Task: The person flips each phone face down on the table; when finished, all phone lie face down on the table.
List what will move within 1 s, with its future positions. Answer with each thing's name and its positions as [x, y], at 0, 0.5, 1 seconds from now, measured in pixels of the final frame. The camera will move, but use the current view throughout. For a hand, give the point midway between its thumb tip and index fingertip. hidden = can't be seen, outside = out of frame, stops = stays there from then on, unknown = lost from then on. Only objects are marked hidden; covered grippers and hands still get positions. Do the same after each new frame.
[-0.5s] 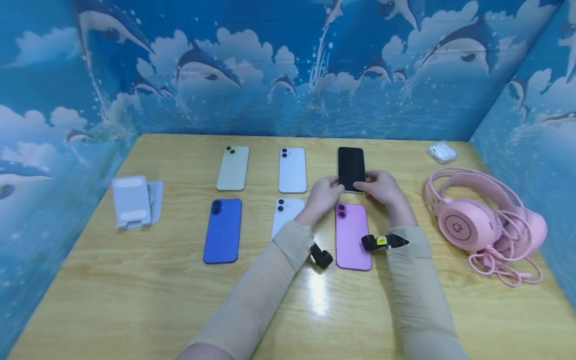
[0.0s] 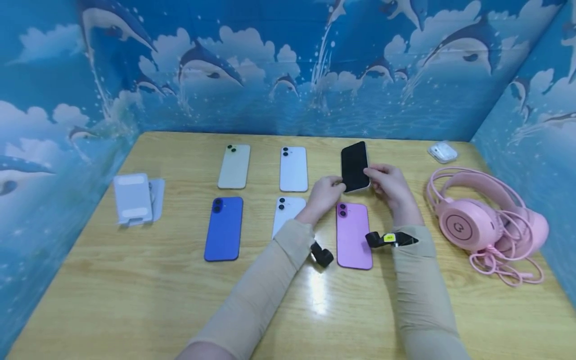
white smartphone: [356, 166] [347, 161] [336, 163]
left hand: [343, 180] [342, 170] [333, 171]
right hand: [364, 168] [352, 165] [348, 177]

